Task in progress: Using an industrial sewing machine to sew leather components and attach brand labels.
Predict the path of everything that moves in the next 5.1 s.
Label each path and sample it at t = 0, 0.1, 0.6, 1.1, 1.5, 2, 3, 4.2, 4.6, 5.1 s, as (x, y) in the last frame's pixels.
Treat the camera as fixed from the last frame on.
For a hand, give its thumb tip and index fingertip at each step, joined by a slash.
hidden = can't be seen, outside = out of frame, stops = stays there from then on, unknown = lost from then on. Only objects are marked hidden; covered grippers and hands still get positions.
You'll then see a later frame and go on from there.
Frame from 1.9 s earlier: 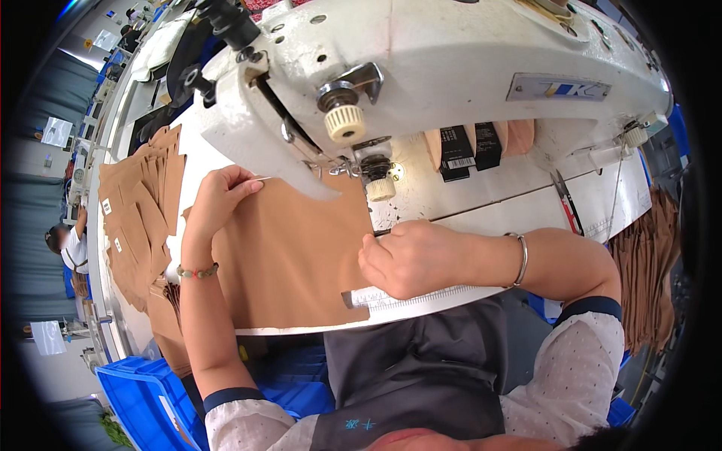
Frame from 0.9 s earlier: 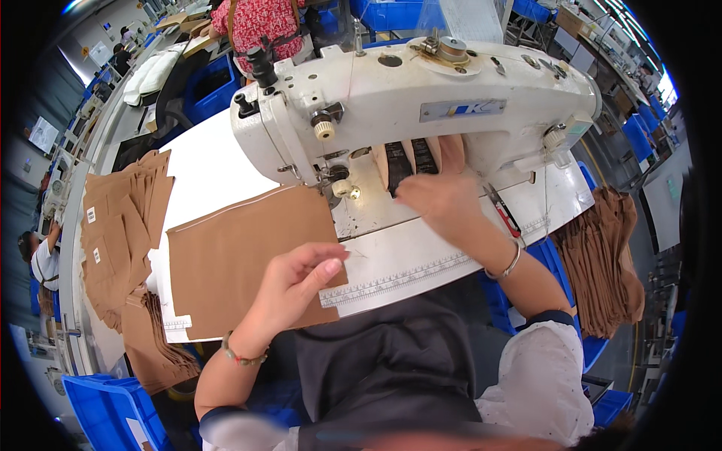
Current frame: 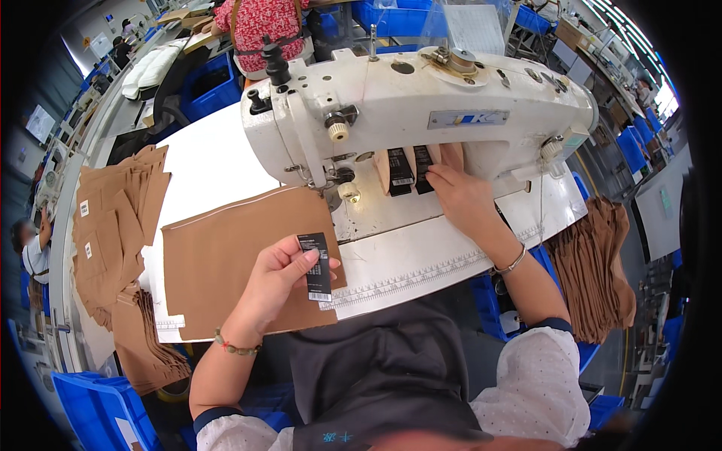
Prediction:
brown fabric panel with white seam: (243, 259) (243, 259) (243, 259) (243, 259) (243, 259) (243, 259) (243, 259) (261, 271) stops
black label with barcode: (316, 267) (318, 270) (326, 277) (318, 235) (311, 225) (315, 227) (287, 257) (316, 236) stops
black label with white text: (424, 169) (424, 169) (414, 187) hidden hidden hidden hidden hidden hidden hidden
left hand: (314, 248)/(323, 248) (315, 253)/(326, 251) (325, 258)/(339, 256) (314, 239)/(313, 211) (299, 235)/(294, 217) (307, 235)/(303, 225) (297, 270)/(293, 264) (312, 232)/(307, 233) (316, 226)/(311, 228) (316, 228)/(313, 228)
right hand: (439, 186)/(431, 177) (438, 185)/(430, 175) (420, 213)/(420, 209) (335, 240)/(345, 221) (346, 227)/(343, 218) (345, 231)/(352, 221) (355, 293)/(345, 284) (348, 208)/(363, 211) (352, 214)/(360, 213) (350, 240)/(333, 234)

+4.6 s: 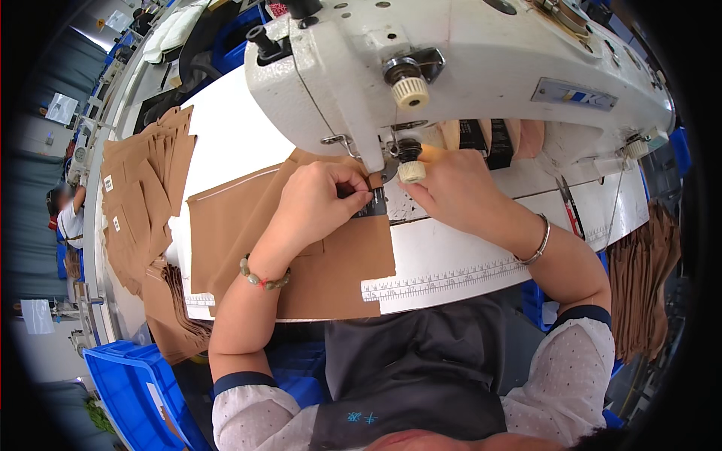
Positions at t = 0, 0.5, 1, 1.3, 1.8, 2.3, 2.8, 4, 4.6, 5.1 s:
brown fabric panel with white seam: (298, 248) (298, 248) (298, 248) (298, 248) (297, 241) (292, 234) (286, 235) (283, 220) (285, 207) (277, 197)
black label with barcode: (363, 203) (362, 205) (366, 202) (363, 204) (347, 205) hidden hidden hidden hidden hidden
left hand: (365, 195)/(359, 196) (364, 197)/(361, 196) (365, 196)/(360, 196) (367, 198)/(359, 194) (283, 155)/(269, 150) (338, 251)/(354, 214) (340, 244)/(367, 216) (356, 221)/(375, 186) (355, 232)/(374, 222) (350, 221)/(374, 214)
right hand: (409, 184)/(418, 184) (404, 215)/(385, 208) (414, 197)/(398, 189) (404, 218)/(396, 215) (401, 217)/(398, 216) (403, 223)/(391, 214) (405, 224)/(388, 214) (406, 199)/(397, 192) (408, 215)/(397, 211) (410, 224)/(390, 219)

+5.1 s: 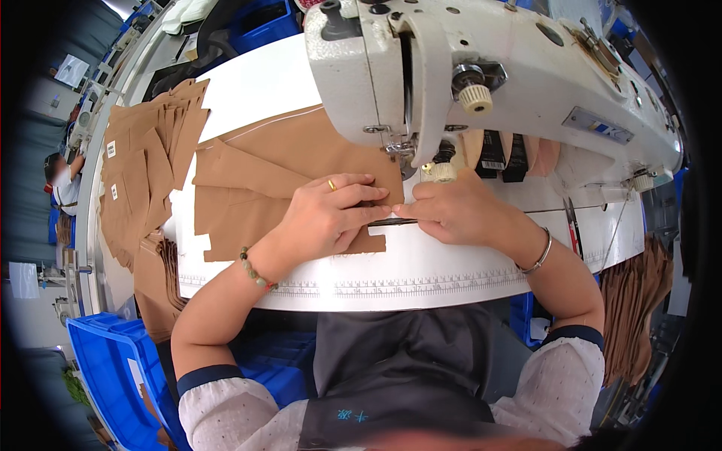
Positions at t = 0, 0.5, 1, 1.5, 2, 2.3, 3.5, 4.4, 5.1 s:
brown fabric panel with white seam: (291, 180) (285, 155) (283, 154) (284, 203) (300, 241) (308, 244) (317, 247) (316, 254) (324, 260)
left hand: (360, 214)/(386, 209) (355, 169)/(378, 166) (353, 169)/(374, 162) (283, 220)/(274, 198) (323, 252)/(324, 224) (332, 264)/(336, 231) (376, 186)/(361, 187) (367, 212)/(384, 188) (366, 198)/(386, 169)
right hand: (419, 224)/(400, 216) (418, 191)/(397, 176) (413, 213)/(401, 203) (384, 252)/(363, 221) (382, 250)/(385, 229) (391, 233)/(387, 227) (393, 254)/(385, 244) (401, 258)/(393, 246) (407, 241)/(398, 230)

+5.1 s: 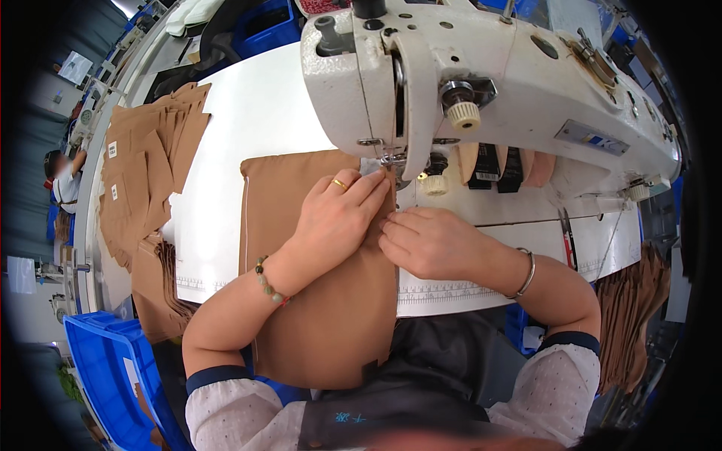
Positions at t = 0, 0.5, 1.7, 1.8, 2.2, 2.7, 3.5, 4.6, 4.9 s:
brown fabric panel with white seam: (320, 268) (317, 254) (323, 275) (324, 276) (324, 278) (317, 276) (320, 267) (320, 212) (318, 192)
left hand: (363, 208)/(383, 179) (383, 304)/(383, 265) (358, 351)/(378, 352) (361, 352)/(380, 353) (361, 350)/(374, 352) (237, 311)/(240, 308) (245, 311)/(229, 297) (247, 232)/(234, 219) (249, 209)/(236, 197)
right hand: (403, 251)/(393, 240) (405, 294)/(401, 279) (385, 361)/(378, 362) (385, 363)/(378, 365) (399, 365)/(403, 359) (392, 374)/(398, 368) (395, 367)/(395, 361) (410, 293)/(398, 283) (403, 263)/(409, 263)

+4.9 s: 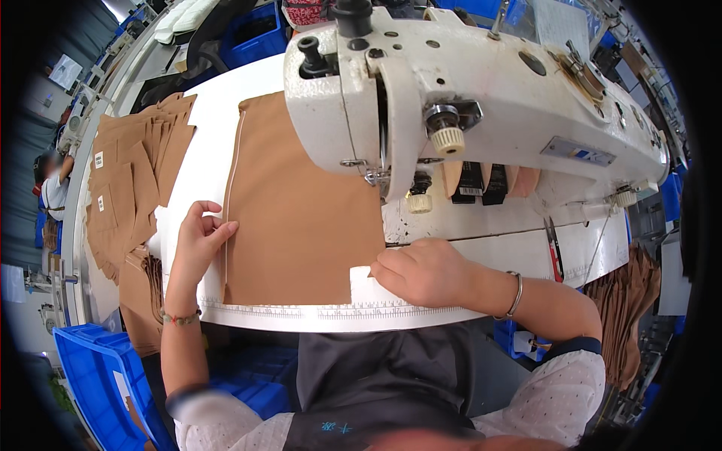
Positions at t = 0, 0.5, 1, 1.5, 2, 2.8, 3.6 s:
brown fabric panel with white seam: (302, 205) (296, 182) (289, 176) (283, 157) (263, 142) (280, 265) (282, 252)
left hand: (233, 222)/(221, 210) (237, 189)/(222, 176) (340, 240)/(364, 216) (340, 207)/(362, 192) (322, 183)/(341, 169) (343, 224)/(330, 196) (357, 209)/(343, 200)
right hand: (388, 276)/(394, 275) (385, 234)/(383, 229) (401, 236)/(381, 226) (396, 227)/(400, 222) (395, 227)/(402, 224) (377, 310)/(356, 271) (383, 275)/(380, 266)

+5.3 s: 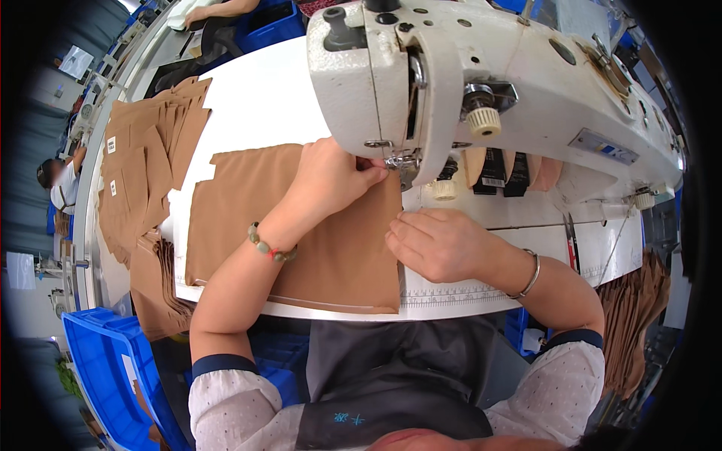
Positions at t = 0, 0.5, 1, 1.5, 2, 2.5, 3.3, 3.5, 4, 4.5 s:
brown fabric panel with white seam: (302, 235) (304, 226) (301, 209) (294, 222) (294, 224) (300, 224) (296, 211) (296, 197) (288, 170) (279, 151)
left hand: (381, 169)/(375, 161) (381, 162)/(380, 148) (377, 277)/(375, 234) (365, 289)/(365, 295) (366, 294)/(363, 304) (369, 299)/(364, 304) (379, 256)/(382, 215) (377, 237)/(381, 196) (373, 192)/(374, 159) (368, 176)/(359, 165)
right hand: (407, 250)/(401, 239) (409, 242)/(404, 232) (410, 291)/(412, 286) (404, 295)/(395, 283) (407, 298)/(398, 284) (404, 305)/(398, 298) (405, 298)/(412, 296) (404, 280)/(414, 278) (403, 233)/(409, 231) (404, 203)/(401, 198)

